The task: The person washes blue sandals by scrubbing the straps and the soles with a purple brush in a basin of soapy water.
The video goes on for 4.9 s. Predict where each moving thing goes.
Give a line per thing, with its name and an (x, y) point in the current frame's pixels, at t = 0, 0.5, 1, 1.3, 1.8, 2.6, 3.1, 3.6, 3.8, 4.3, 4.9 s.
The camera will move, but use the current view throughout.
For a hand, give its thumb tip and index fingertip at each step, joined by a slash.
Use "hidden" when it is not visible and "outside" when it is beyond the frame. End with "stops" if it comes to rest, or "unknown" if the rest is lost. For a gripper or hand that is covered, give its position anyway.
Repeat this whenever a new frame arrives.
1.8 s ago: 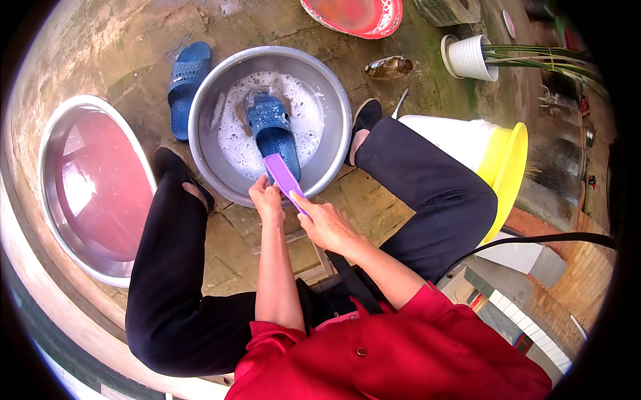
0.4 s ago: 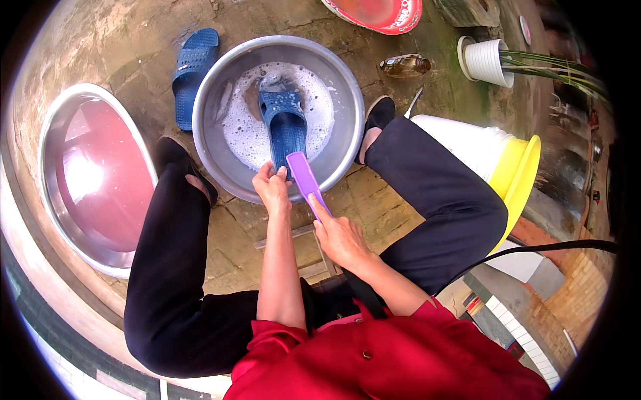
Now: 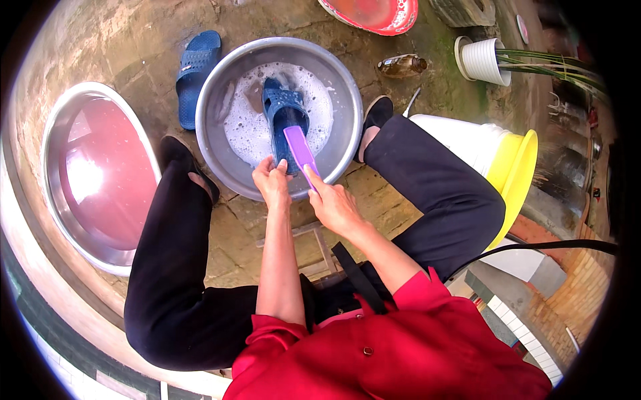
blue sandal: (286, 123) (282, 124) (278, 120) (281, 117) (288, 123) (279, 111) (286, 111) (280, 113) (270, 117) (278, 111) (278, 133)
purple scrub brush: (303, 159) (294, 168) (290, 186) (337, 134) (336, 146) (322, 139) (329, 133) (334, 133) (333, 134) (330, 134) (327, 126)
left hand: (283, 160)/(271, 155) (275, 160)/(274, 160) (269, 158)/(273, 156) (277, 157)/(267, 148) (248, 130)/(257, 116) (266, 137)/(246, 121) (282, 139)/(264, 133) (295, 148)/(277, 146) (279, 153)/(266, 151) (283, 149)/(270, 144) (280, 160)/(276, 155)
right hand: (311, 191)/(309, 163) (304, 201)/(301, 172) (304, 219)/(298, 189) (341, 175)/(342, 142) (353, 163)/(332, 137) (331, 162)/(324, 141) (336, 161)/(334, 139) (338, 160)/(336, 137) unknown

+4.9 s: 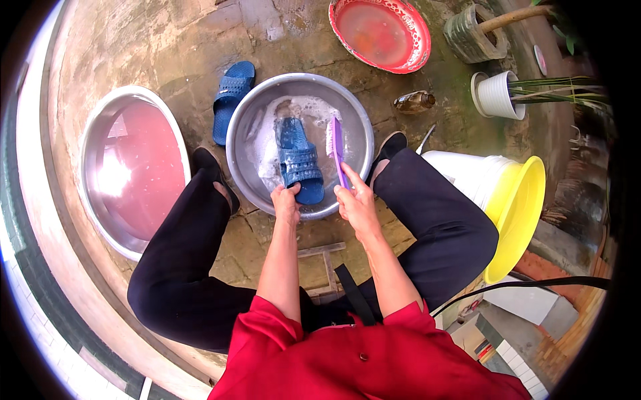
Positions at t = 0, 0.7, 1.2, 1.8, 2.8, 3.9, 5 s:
blue sandal: (298, 160) (297, 170) (300, 174) (305, 173) (311, 178) (309, 167) (297, 186)
purple scrub brush: (339, 155) (305, 154) (311, 161) (311, 145) (312, 136) (314, 130) (309, 184)
left hand: (298, 184)/(295, 179) (301, 197)/(296, 191) (303, 198)/(298, 192) (308, 200)/(304, 194) (311, 201)/(308, 193) (302, 192)/(296, 188) (296, 208)/(287, 190)
right hand: (334, 188)/(341, 165) (308, 172)/(309, 158) (316, 181)/(313, 165) (312, 163)/(314, 150) (310, 152)/(313, 141) (317, 148)/(320, 129) (321, 208)/(318, 189)

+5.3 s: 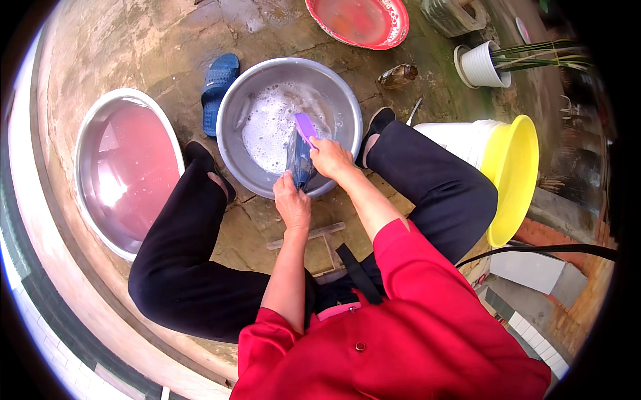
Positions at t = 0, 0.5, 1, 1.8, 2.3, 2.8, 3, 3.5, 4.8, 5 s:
blue sandal: (299, 158) (303, 158) (301, 158) (289, 154) (287, 158) (290, 156) (293, 154) (296, 154) (279, 154) (279, 153)
purple scrub brush: (309, 136) (313, 131) (313, 125) (305, 123) (298, 143) (300, 139) (301, 120) (309, 115) (302, 132) (300, 135)
left hand: (293, 188)/(285, 171) (295, 188)/(289, 171) (293, 190)/(286, 171) (285, 190)/(276, 171) (289, 186)/(279, 167) (290, 189)/(280, 169) (290, 190)/(280, 170) (292, 191)/(282, 169) (278, 182)/(272, 172) (278, 180)/(273, 173)
right hand: (312, 156)/(311, 145) (315, 151)/(314, 139) (313, 143)/(314, 128) (313, 142)/(310, 124) (313, 168)/(309, 150) (312, 161)/(308, 145) (313, 140)/(308, 125) (321, 133)/(316, 120) (309, 152)/(304, 135) (314, 161)/(308, 142)

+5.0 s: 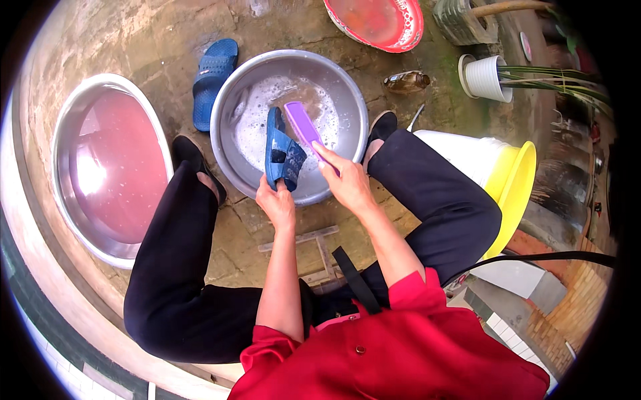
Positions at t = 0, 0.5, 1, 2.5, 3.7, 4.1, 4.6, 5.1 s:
blue sandal: (281, 151) (292, 153) (299, 155) (285, 156) (296, 167) (299, 165) (309, 163) (317, 164)
purple scrub brush: (309, 135) (311, 114) (314, 125) (294, 176) (326, 157) (321, 135) (335, 126) (350, 130)
left hand: (278, 180)/(273, 172) (288, 181)/(285, 175) (296, 183)/(291, 173) (289, 178)/(282, 167) (294, 189)/(286, 176) (300, 187)/(290, 178) (305, 190)/(299, 172) (311, 190)/(305, 168)
right hand: (322, 165)/(317, 143) (323, 147)/(318, 126) (329, 156)/(323, 136) (320, 213)/(309, 188) (338, 196)/(333, 170) (332, 167)/(327, 140) (344, 158)/(339, 133) (357, 161)/(355, 137)

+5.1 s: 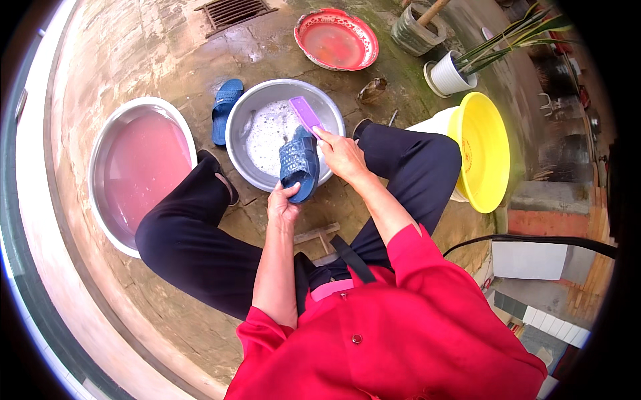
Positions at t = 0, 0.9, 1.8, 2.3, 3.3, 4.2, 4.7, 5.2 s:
blue sandal: (299, 163) (295, 169) (283, 172) (267, 183) (286, 182) stops
purple scrub brush: (311, 121) (297, 122) (286, 152) (292, 126) (288, 140) (286, 139) (291, 137) (283, 127)
left hand: (298, 184)/(292, 169) (294, 189)/(284, 173) (287, 188)/(291, 188) (278, 199)/(285, 198) (289, 198)/(297, 201) stops
right hand: (320, 141)/(316, 127) (309, 145)/(304, 127) (288, 181)/(300, 172) (296, 143)/(305, 139) (304, 155)/(298, 145) (296, 149)/(292, 142) (300, 148)/(296, 140) (292, 140)/(286, 128)

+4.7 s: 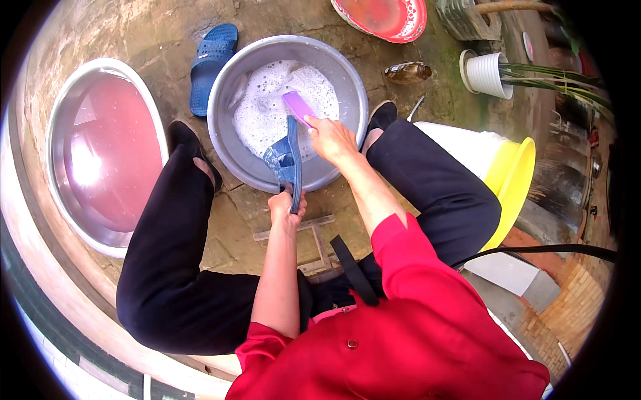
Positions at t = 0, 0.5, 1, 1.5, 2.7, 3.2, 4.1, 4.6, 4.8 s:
blue sandal: (288, 163) (288, 164) (290, 165) (292, 164) (289, 172) (296, 164) (341, 166) (317, 181) (311, 176)
purple scrub brush: (302, 113) (292, 96) (312, 102) (307, 119) (304, 139) (320, 109) (380, 78) (339, 91) (355, 128)
left hand: (286, 181)/(298, 191) (286, 182)/(298, 193) (289, 187)/(302, 195) (288, 182)/(301, 192) (285, 185)/(298, 195) (289, 181)/(297, 192) (308, 212)/(304, 177) (282, 146)/(316, 146) (273, 139)/(307, 135)
right hand: (312, 131)/(307, 118) (301, 115)/(295, 97) (320, 122)/(313, 107) (315, 138)/(308, 124) (323, 167)/(315, 150) (320, 131)/(328, 131) (355, 115)/(368, 107) (335, 130)/(341, 117) (359, 172)/(361, 135)

